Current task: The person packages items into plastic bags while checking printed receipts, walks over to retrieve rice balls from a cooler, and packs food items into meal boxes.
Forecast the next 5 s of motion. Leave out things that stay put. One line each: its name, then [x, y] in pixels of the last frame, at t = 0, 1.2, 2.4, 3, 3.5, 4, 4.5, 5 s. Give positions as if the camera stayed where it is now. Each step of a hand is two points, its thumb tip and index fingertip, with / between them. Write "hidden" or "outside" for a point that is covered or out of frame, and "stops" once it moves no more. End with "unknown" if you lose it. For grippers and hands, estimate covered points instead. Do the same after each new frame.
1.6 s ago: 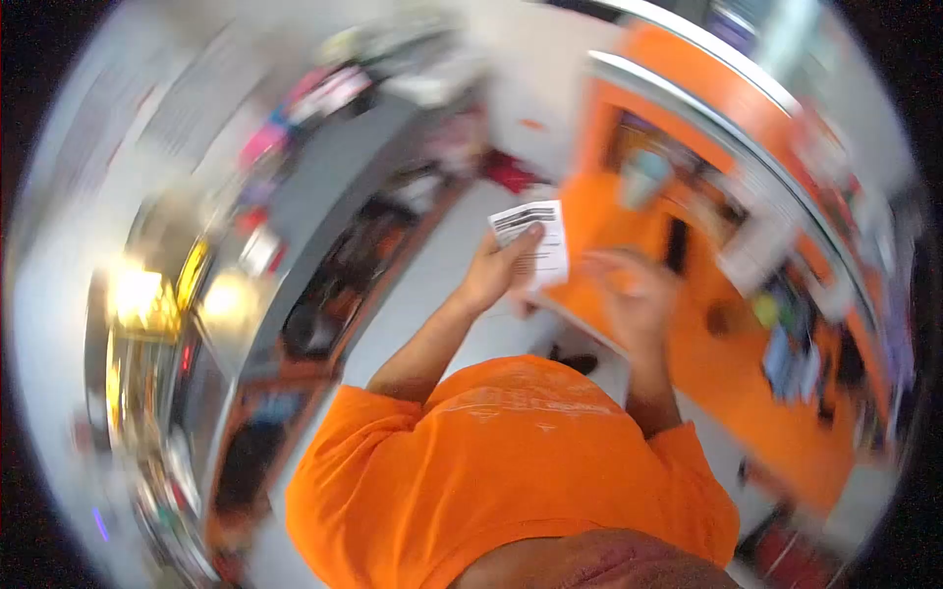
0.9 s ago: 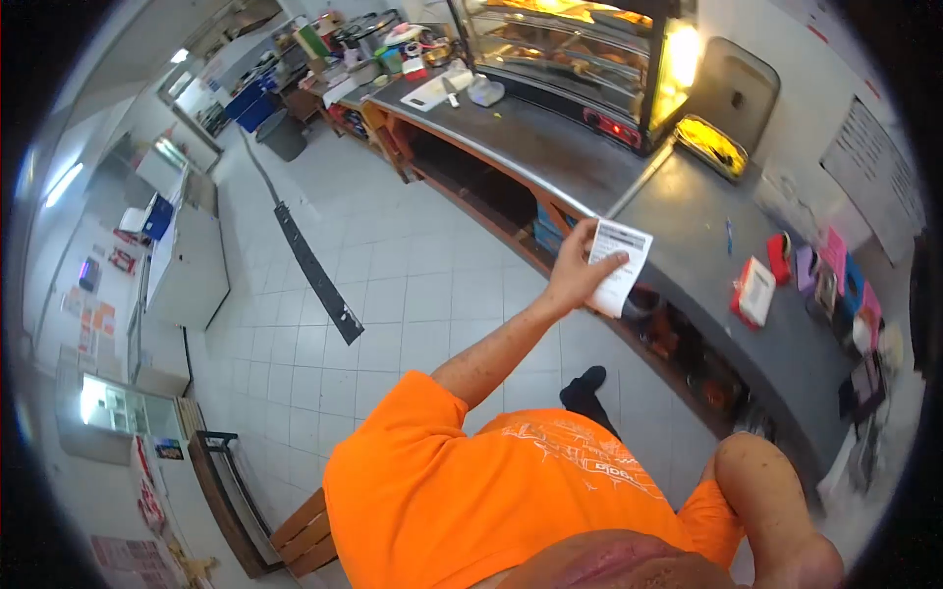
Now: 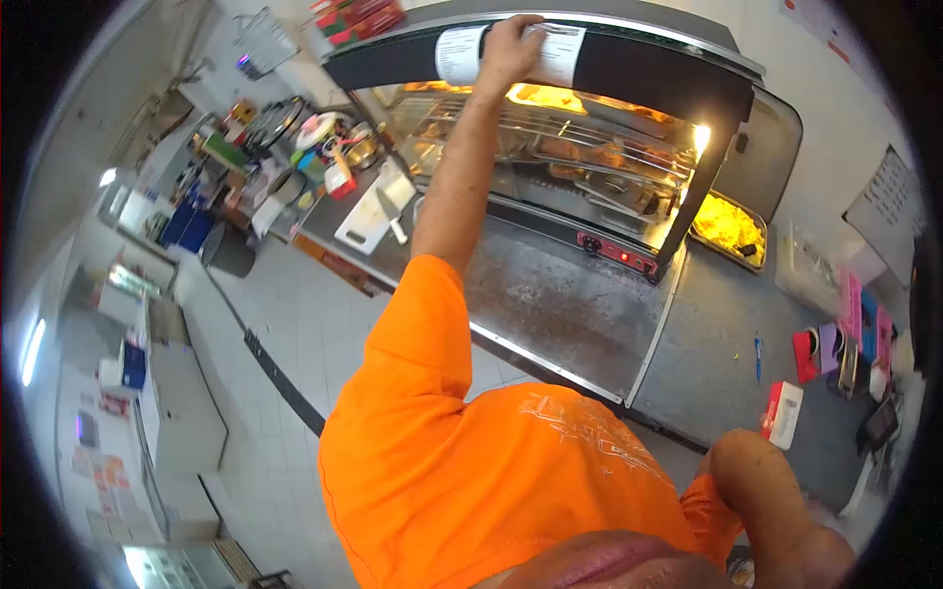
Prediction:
short printed receipt: [554, 54] [579, 60] stops
red and white labeled meal box: [781, 414] [779, 407] [843, 448] stops
left hand: [542, 30]/[536, 19] [762, 364]/[763, 337] [856, 495]/[870, 480] unknown

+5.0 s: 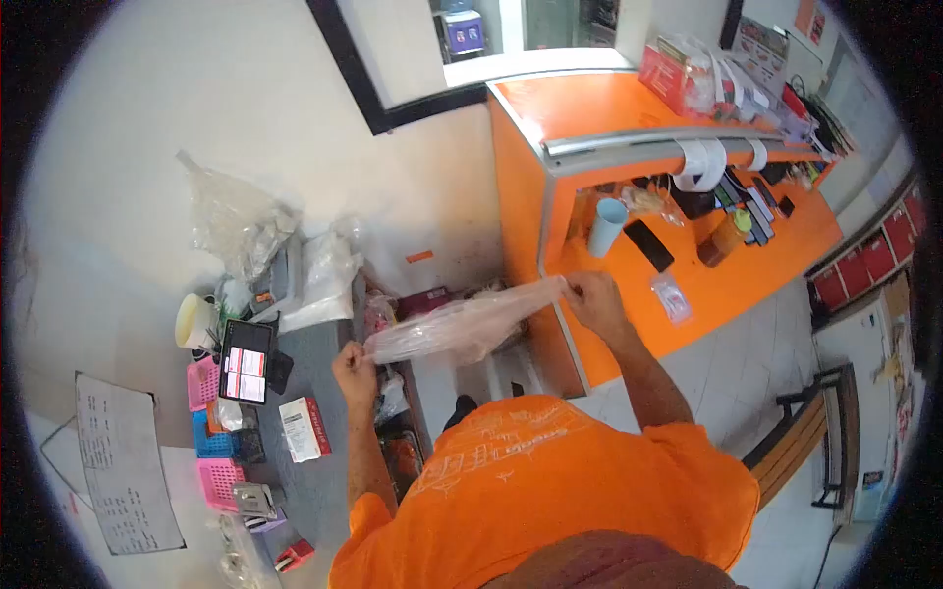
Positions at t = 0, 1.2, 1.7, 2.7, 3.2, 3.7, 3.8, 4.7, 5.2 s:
red and white labeled meal box: [305, 428] [305, 428] [305, 428] [295, 487] [357, 559] [354, 542] [354, 542] [354, 542] [338, 545]
clear plastic bag: [460, 324] [411, 473] [352, 562] [326, 571] [337, 581] [348, 573] [340, 576] outside [309, 558]
left hand: [368, 347]/[366, 360] [409, 528]/[411, 524] outside outside outside outside outside outside [329, 552]/[297, 557]
right hand: [560, 286]/[569, 282] [452, 444]/[444, 444] [351, 515]/[345, 506] [299, 492]/[261, 499] [348, 558]/[331, 577] [325, 533]/[320, 531] [309, 530]/[309, 526] [249, 546]/[232, 541] [319, 557]/[306, 551]

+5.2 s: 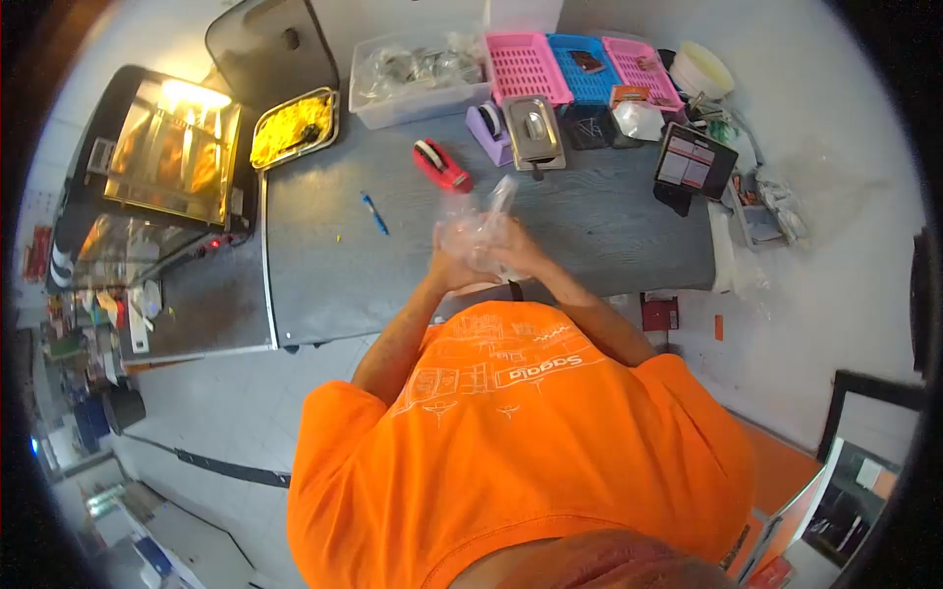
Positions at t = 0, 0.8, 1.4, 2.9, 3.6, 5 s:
red and white labeled meal box: [474, 244] [600, 218] [468, 259] [570, 289] [626, 585] [672, 588]
clear plastic bag: [477, 230] [598, 162] [461, 220] [547, 264] [642, 585] [686, 586]
left hand: [497, 268]/[481, 216] [599, 153]/[596, 136] [485, 227]/[474, 227] [536, 305]/[544, 299] outside outside
right hand: [484, 247]/[483, 220] [625, 238]/[645, 188] [589, 121]/[587, 118] [556, 321]/[554, 317] outside outside

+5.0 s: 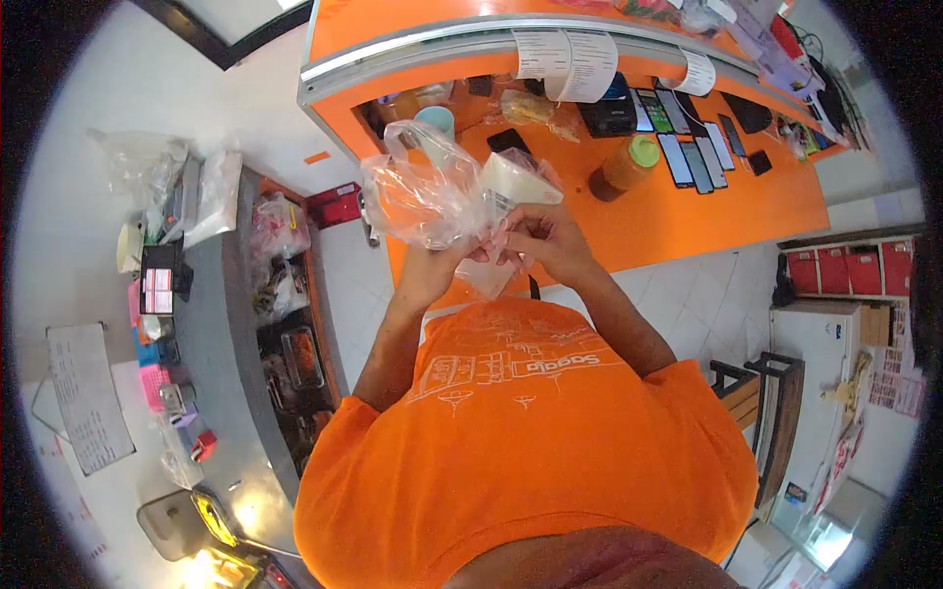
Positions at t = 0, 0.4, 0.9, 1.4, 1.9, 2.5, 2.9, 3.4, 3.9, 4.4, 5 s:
red and white labeled meal box: [514, 199] [501, 205] [472, 229] [466, 260] [454, 249] stops
clear plastic bag: [449, 199] [444, 206] [436, 234] [443, 263] [443, 254] stops
long printed receipt: [697, 72] [697, 72] [697, 72] [697, 72] [697, 72] [239, 357] [253, 516] [223, 475] [212, 448] [209, 471] [262, 550]
left hand: [481, 234]/[481, 226] [470, 235]/[473, 229] [466, 242]/[468, 239] [445, 265]/[446, 262] [453, 272]/[422, 263] [265, 473]/[260, 452] [235, 526]/[234, 520] [212, 478]/[214, 472] [203, 446]/[207, 444] [204, 469]/[209, 466] [261, 547]/[259, 540]
right hand: [502, 243]/[501, 242] [493, 236]/[493, 240] [490, 248]/[494, 243] [488, 222]/[489, 208] [738, 100]/[756, 106] [246, 370]/[240, 343] [243, 461]/[248, 457] [205, 444]/[208, 441] [196, 454]/[198, 452] [199, 477]/[201, 477] [193, 443]/[197, 442]

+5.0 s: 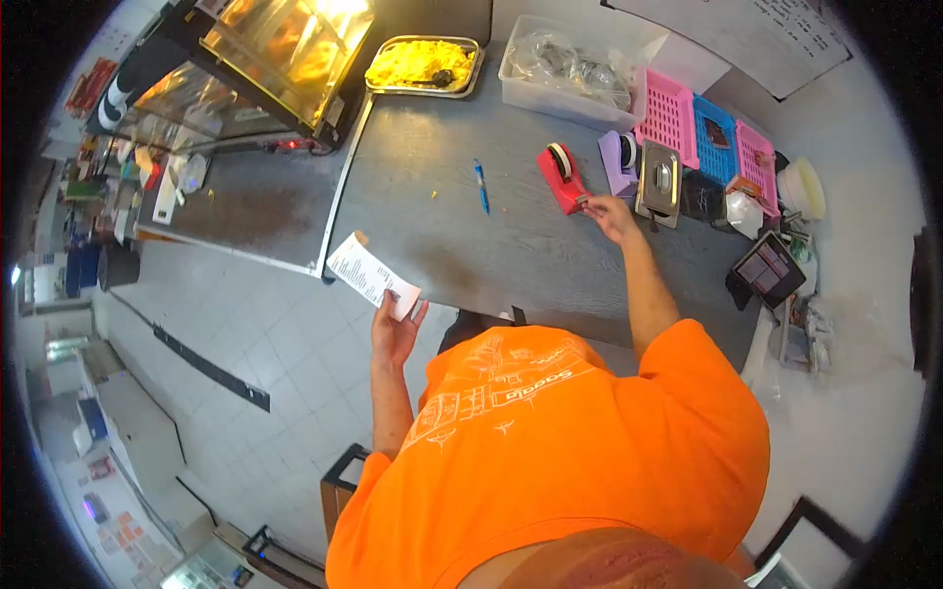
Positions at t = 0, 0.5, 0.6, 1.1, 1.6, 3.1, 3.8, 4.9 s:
red and white labeled meal box: [593, 588] [593, 588] [593, 588] [593, 588] [593, 588] outside outside hidden
long printed receipt: [373, 275] [407, 210] [423, 210] [593, 434] [569, 565] outside outside hidden
left hand: [384, 290]/[395, 281] [406, 228]/[420, 226] [420, 221]/[435, 218] [612, 400]/[620, 405] [610, 561]/[608, 555] outside outside [325, 504]/[316, 484]
right hand: [593, 194]/[588, 197] [545, 227]/[548, 231] [524, 222]/[526, 230] [573, 505]/[572, 507] outside/[533, 585] outside outside outside

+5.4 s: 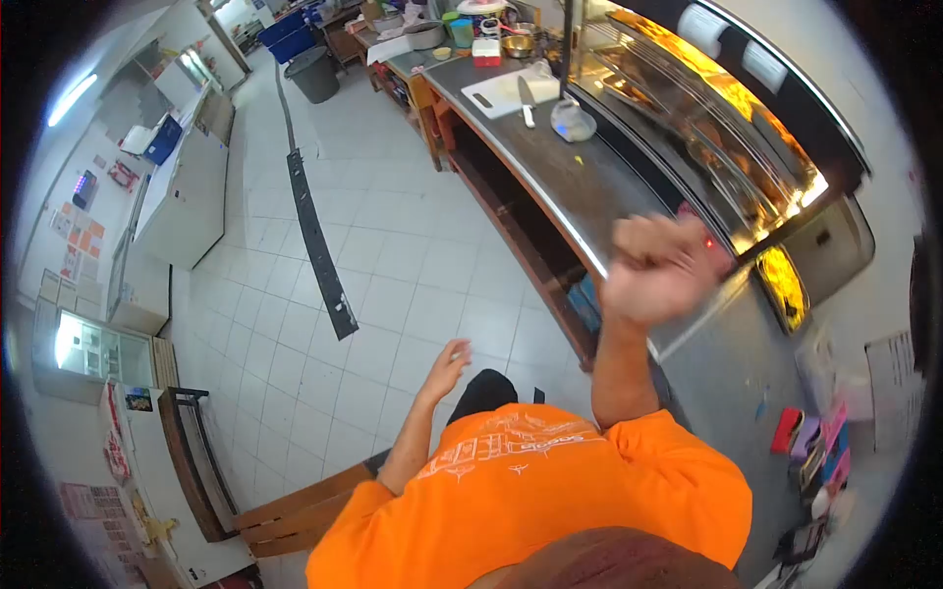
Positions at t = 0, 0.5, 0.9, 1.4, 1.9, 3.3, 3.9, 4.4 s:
left hand: [470, 353]/[468, 344] [387, 173]/[389, 182] [424, 85]/[425, 88] [450, 41]/[452, 38] [466, 51]/[468, 51] unknown
right hand: [734, 255]/[672, 258] [468, 67]/[467, 83] [532, 68]/[537, 72] [519, 37]/[520, 37] [492, 73]/[495, 76] unknown

